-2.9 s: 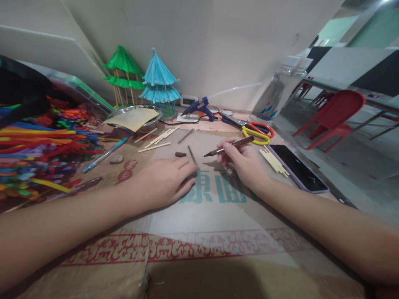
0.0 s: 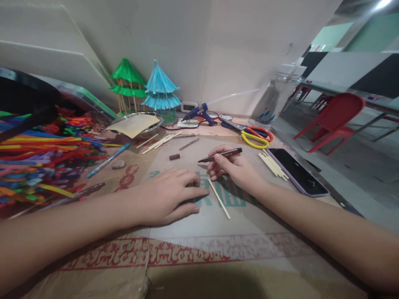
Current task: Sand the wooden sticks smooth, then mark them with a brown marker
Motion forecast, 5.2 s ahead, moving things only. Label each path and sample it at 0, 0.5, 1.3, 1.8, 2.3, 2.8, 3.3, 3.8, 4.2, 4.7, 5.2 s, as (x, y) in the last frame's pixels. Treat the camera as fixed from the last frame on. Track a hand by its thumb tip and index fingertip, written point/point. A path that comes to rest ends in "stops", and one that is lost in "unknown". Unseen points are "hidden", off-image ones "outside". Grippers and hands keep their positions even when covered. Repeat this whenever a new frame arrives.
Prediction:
pale wooden stick: (219, 199) (222, 186) (207, 183) (207, 182) (201, 179) stops
left hand: (200, 210)/(209, 195) (211, 214)/(215, 187) (204, 204)/(211, 184) (204, 203)/(215, 185) (201, 195)/(207, 183) (200, 192)/(203, 184) stops

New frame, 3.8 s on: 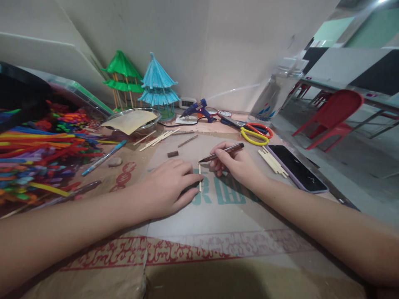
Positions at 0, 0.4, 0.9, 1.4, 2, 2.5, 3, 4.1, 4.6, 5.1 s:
right hand: (213, 150)/(214, 155) (213, 149)/(214, 156) (213, 150)/(213, 156) (212, 154)/(213, 159) stops

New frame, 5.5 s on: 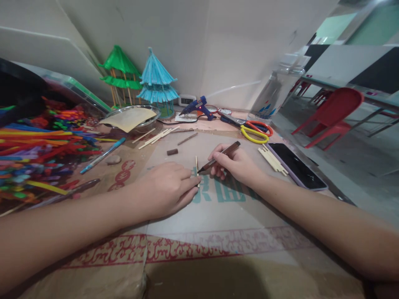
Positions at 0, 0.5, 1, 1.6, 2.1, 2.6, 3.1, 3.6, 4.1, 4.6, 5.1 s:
brown marker: (219, 157) (219, 158) (220, 156) (220, 151) stops
right hand: (209, 155)/(211, 161) (209, 155)/(212, 161) (211, 153)/(211, 159) (212, 147)/(213, 154) (210, 146)/(211, 152) stops

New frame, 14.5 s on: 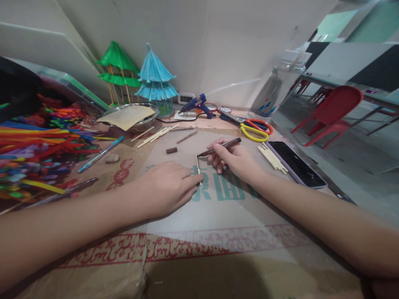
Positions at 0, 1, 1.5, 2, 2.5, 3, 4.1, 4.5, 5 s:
right hand: (211, 144)/(209, 149) (210, 144)/(210, 150) (213, 146)/(211, 154) (212, 150)/(211, 158) (213, 149)/(211, 157) (211, 144)/(210, 150) (213, 149)/(211, 156) stops

